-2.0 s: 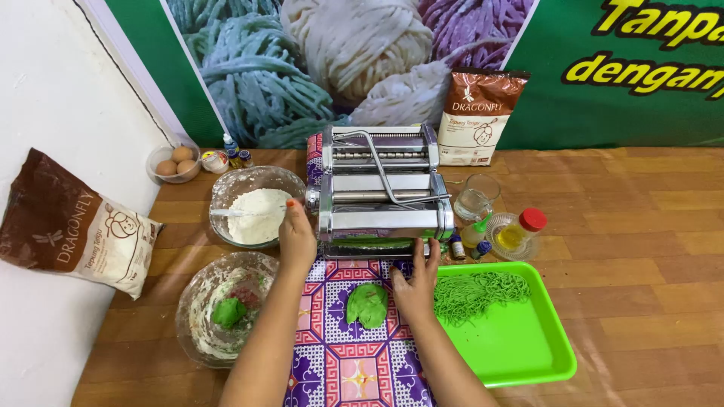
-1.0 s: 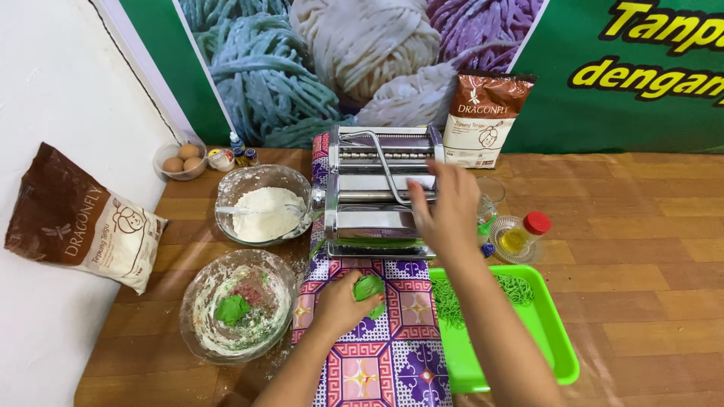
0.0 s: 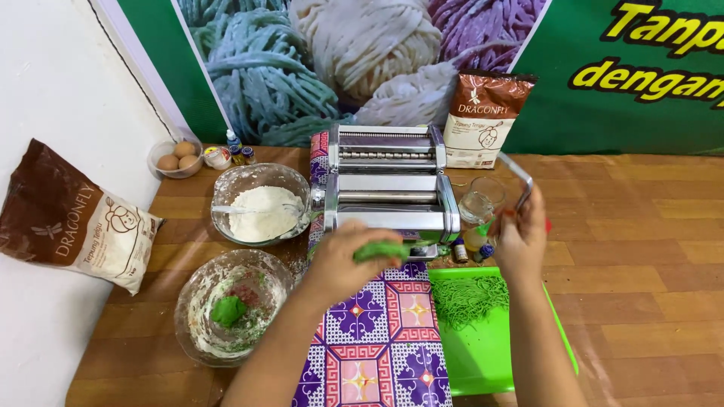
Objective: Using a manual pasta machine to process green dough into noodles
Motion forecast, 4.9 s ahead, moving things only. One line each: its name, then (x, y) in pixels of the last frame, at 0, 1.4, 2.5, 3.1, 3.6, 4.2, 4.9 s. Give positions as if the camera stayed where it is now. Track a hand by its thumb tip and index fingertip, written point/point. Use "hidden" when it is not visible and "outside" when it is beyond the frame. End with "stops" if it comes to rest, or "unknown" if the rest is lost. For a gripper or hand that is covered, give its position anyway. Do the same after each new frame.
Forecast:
flattened green dough piece: (380, 251) (386, 185) (389, 189) (387, 192) (380, 201) stops
metal crank handle: (524, 197) (483, 222) (471, 212) (471, 239) (484, 247) (491, 237) (499, 214)
left hand: (398, 264)/(397, 240) (386, 196)/(395, 174) (383, 197)/(395, 177) (379, 200)/(385, 184) (345, 180)/(316, 149) (338, 183)/(322, 159) (340, 188)/(324, 160)
right hand: (509, 208)/(524, 179) (488, 230)/(474, 219) (471, 210)/(464, 208) (458, 262)/(470, 261) (475, 271)/(501, 292) (535, 238)/(537, 282) (532, 194)/(541, 223)

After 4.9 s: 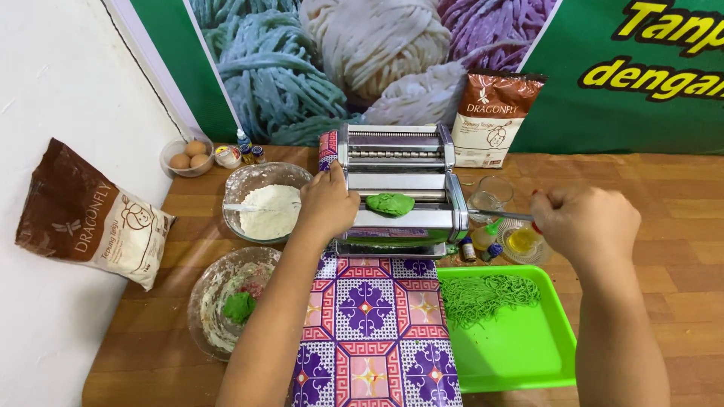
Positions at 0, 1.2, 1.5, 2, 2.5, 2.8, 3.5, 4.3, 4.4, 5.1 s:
metal crank handle: (509, 215) (492, 194) (486, 193) (480, 194) (482, 181) (482, 186) (477, 194) (476, 204) (477, 204) (472, 218)
left hand: (350, 189)/(334, 161) (349, 189)/(333, 161) (350, 191)/(335, 163) (352, 192)/(336, 163) (351, 194)/(336, 165) (351, 193)/(336, 164) (360, 202)/(365, 179) (396, 240)/(359, 167) stops
right hand: (543, 196)/(551, 224) (513, 135)/(527, 137) (495, 157)/(499, 135) (466, 163)/(471, 149) (492, 148)/(481, 141) (465, 151)/(480, 151) (470, 156)/(473, 166) (465, 166)/(466, 183) (464, 167)/(466, 186) (458, 201)/(464, 213)

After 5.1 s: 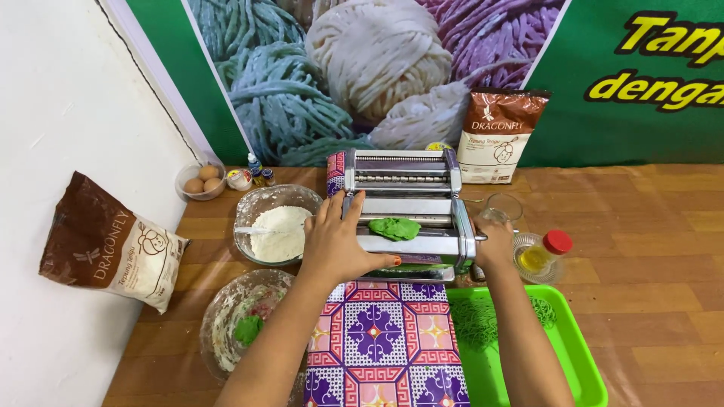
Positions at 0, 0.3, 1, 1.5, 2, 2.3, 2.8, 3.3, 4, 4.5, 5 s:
metal crank handle: (481, 236) (484, 239) (488, 266) (501, 277) (500, 269) (500, 269) (505, 278) (505, 280) (517, 296) (529, 280) (527, 288)
right hand: (466, 220)/(472, 231) (462, 267)/(479, 253) (466, 291)/(496, 306) (497, 299)/(528, 337) (510, 287)/(538, 333) (507, 292)/(535, 330) (532, 314)/(544, 316) (503, 297)/(559, 269) (509, 277)/(497, 290) (503, 248)/(506, 277) (512, 252)/(503, 275)

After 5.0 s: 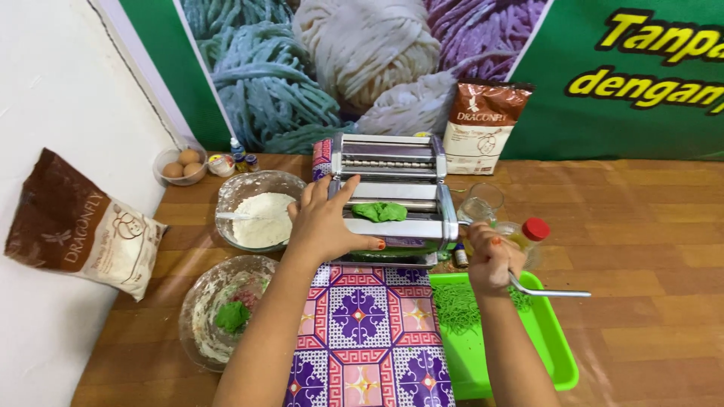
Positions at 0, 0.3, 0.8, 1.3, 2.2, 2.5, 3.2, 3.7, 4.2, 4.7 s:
metal crank handle: (507, 271) (509, 268) (518, 240) (521, 203) (521, 191) (519, 185) (514, 157) (501, 185) (491, 193) (486, 195)
right hand: (493, 237)/(484, 260) (495, 234)/(483, 260) (496, 205)/(490, 241) (487, 180)/(490, 214) (559, 186)/(515, 203) (559, 166)/(514, 196) (491, 138)/(498, 177) (464, 201)/(505, 195) (528, 184)/(511, 157) (489, 142)/(505, 159)

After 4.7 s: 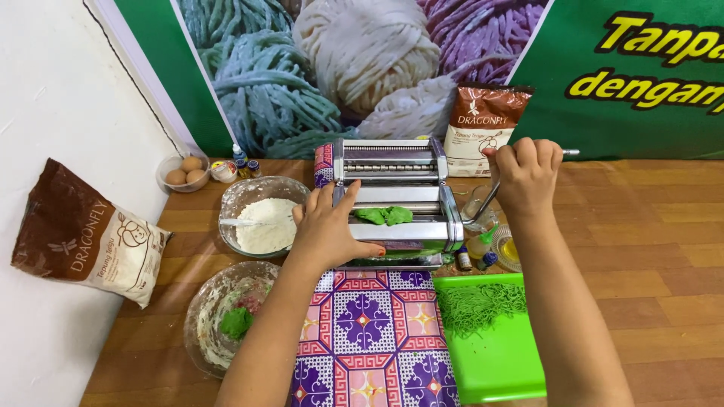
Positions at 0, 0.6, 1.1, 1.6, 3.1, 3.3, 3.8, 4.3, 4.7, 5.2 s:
metal crank handle: (489, 198) (481, 194) (475, 200) (471, 213) (471, 228) (473, 229) (470, 231) (477, 261) (485, 261) (495, 252)
right hand: (491, 146)/(507, 162) (479, 150)/(481, 158) (463, 166)/(466, 174) (454, 192)/(459, 198) (451, 245)/(458, 227) (457, 256)/(466, 239) (438, 261)/(464, 259) (463, 286)/(490, 305) (490, 278)/(513, 319) (543, 252)/(541, 296)

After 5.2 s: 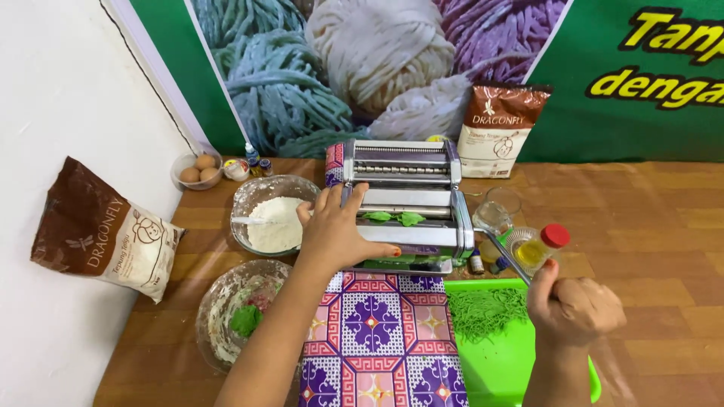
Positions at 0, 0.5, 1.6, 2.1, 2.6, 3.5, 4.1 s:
metal crank handle: (509, 258) (512, 246) (494, 208) (485, 210) (484, 210) (479, 242) (486, 249)
left hand: (398, 251)/(364, 186) (395, 256)/(369, 186) (402, 258)/(368, 185) (402, 255)/(369, 185) (400, 254)/(367, 184) (403, 255)/(366, 185) (398, 255)/(353, 196)
right hand: (560, 260)/(557, 305) (580, 234)/(570, 273) (509, 147)/(522, 145) (476, 173)/(481, 161) (479, 176)/(481, 172) (478, 260)/(482, 253) (467, 270)/(484, 262)

